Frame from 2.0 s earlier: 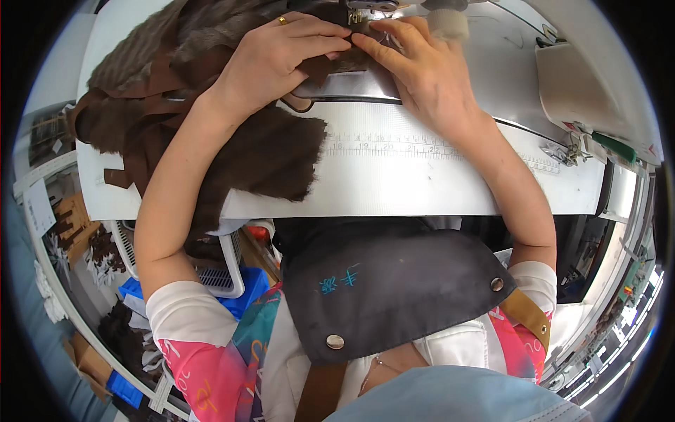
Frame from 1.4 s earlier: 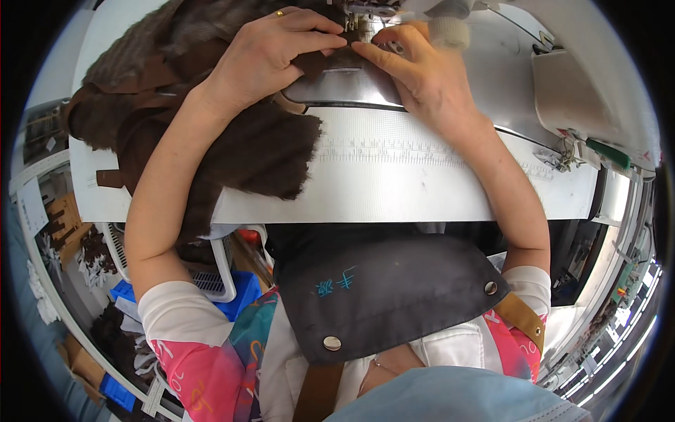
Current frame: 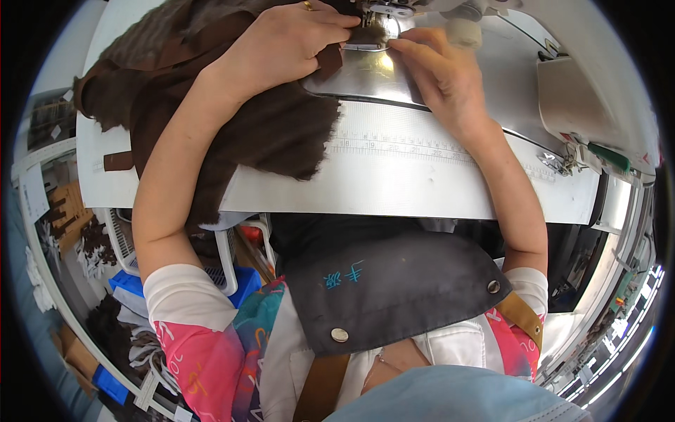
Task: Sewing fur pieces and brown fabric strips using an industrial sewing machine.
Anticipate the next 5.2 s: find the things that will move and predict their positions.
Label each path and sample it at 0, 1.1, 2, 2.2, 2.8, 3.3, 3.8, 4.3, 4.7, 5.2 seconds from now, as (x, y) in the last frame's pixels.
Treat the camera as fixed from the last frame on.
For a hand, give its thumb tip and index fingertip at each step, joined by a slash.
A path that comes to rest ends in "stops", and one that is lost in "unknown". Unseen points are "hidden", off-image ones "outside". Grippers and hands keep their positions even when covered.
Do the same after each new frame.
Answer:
brown fur piece: (206, 23) (203, 48) hidden hidden hidden hidden hidden hidden hidden hidden
brown fur piece: (206, 190) (206, 190) (243, 87) (260, 98) (207, 95) (211, 90) (211, 90) (211, 90) (211, 90) (263, 119)
brown fur piece: (264, 127) (238, 121) (162, 141) (141, 158) (184, 129) stops
brown fabric strip: hidden (105, 181) (194, 136) (221, 127) (350, 96) (344, 45) (355, 64) (351, 59) (267, 54) (219, 116)
left hand: (308, 41)/(341, 31) outside (244, 132)/(259, 69) (234, 131)/(244, 72) (342, 73)/(389, 51) (373, 76)/(372, 69) (377, 79)/(387, 66) (367, 80)/(369, 72) (302, 24)/(293, 29) (255, 91)/(250, 84)
right hand: (404, 59)/(396, 45) (386, 119)/(383, 95) (358, 129)/(337, 105) (359, 135)/(347, 107) (399, 84)/(382, 87) (401, 81)/(392, 77) (400, 83)/(385, 97) (396, 92)/(376, 102) (377, 107)/(367, 90) (352, 117)/(346, 96)

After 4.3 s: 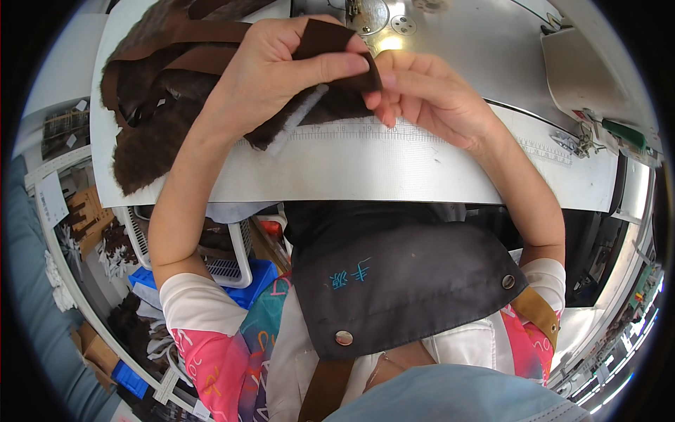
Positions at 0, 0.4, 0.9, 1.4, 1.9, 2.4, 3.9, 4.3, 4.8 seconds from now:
brown fur piece: (200, 87) (200, 87) (258, 109) (257, 62) (259, 67) (258, 69) (222, 48) (223, 39) (222, 37)
brown fabric strip: (325, 40) (251, 47) (221, 110) (247, 70) (274, 67) (273, 68) (213, 71) (211, 65) (210, 63)
left hand: (352, 61)/(357, 54) (278, 15)/(272, 21) (252, 84)/(247, 78) (320, 29)/(312, 20) (356, 40)/(345, 35) (352, 36)/(344, 29) (338, 34)/(350, 20) (334, 34)/(346, 21) (340, 26)/(349, 12)
right hand: (384, 70)/(367, 82) (372, 89)/(359, 72) (350, 102)/(340, 81) (390, 87)/(367, 65) (392, 86)/(365, 65) (387, 73)/(357, 51) (393, 39)/(357, 23) (389, 41)/(363, 27) (398, 35)/(372, 21)

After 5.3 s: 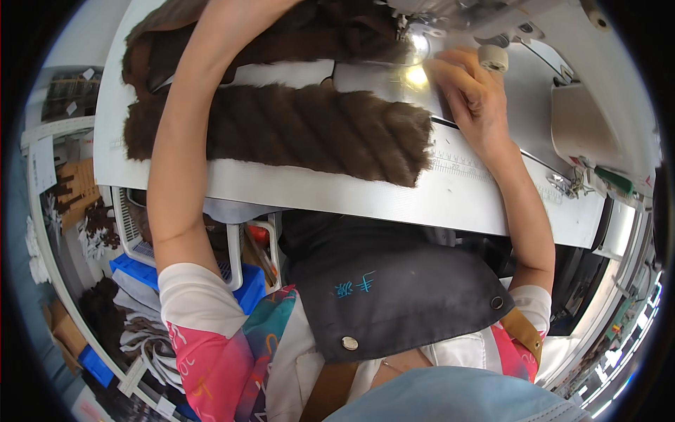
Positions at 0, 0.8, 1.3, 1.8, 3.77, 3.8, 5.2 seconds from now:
brown fur piece: (280, 40) (245, 10) stops
brown fur piece: (280, 127) (280, 127) (280, 127) (280, 127) (293, 90) (293, 90) (252, 70)
brown fabric strip: (283, 43) (365, 111) (378, 109) (420, 164) (307, 110) (307, 110) (344, 92)
left hand: outside (360, 114)/(376, 105) (417, 139)/(432, 112) (426, 160)/(445, 143) (398, 68)/(388, 64) (400, 68)/(390, 64) (357, 62)/(382, 55)
right hand: (441, 81)/(435, 65) (409, 138)/(405, 98) (451, 142)/(452, 132) (448, 145)/(429, 159) (420, 108)/(407, 85) (419, 108)/(405, 85) (420, 83)/(399, 61)

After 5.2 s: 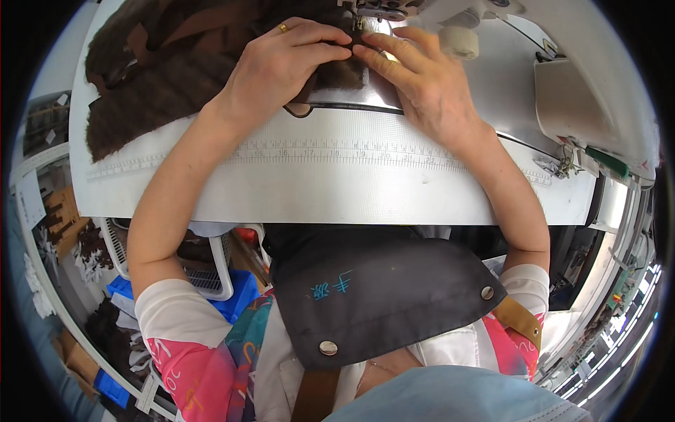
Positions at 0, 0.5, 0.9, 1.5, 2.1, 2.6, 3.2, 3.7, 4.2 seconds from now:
brown fur piece: (206, 82) (204, 76) (196, 74) (187, 65) (201, 223) (171, 264) (179, 216) hidden hidden
brown fabric strip: (306, 90) (303, 86) (306, 78) (290, 12) (168, 163) hidden hidden hidden hidden
left hand: (314, 57)/(340, 46) (319, 46)/(346, 39) (321, 39)/(345, 34) outside (213, 99)/(221, 68) (83, 255)/(60, 260) (185, 242)/(177, 217) (357, 180)/(385, 159) (461, 226)/(473, 216)
right hand: (386, 71)/(360, 50) (382, 70)/(363, 48) (387, 64)/(367, 43) (408, 111)/(388, 87) (249, 102)/(164, 98) unknown

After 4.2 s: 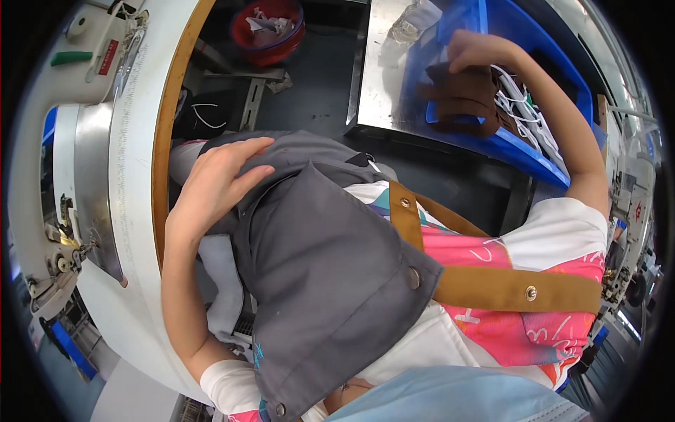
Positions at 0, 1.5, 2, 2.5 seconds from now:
bundle of brown fabric strips: (464, 97) (455, 103) (463, 78) (488, 65)
left hand: (264, 173)/(263, 142) (432, 121)/(425, 116) (407, 96)/(399, 89) (512, 104)/(502, 80)
right hand: (452, 72)/(455, 62) (463, 111)/(456, 80) (478, 86)/(457, 74) (496, 81)/(469, 54)

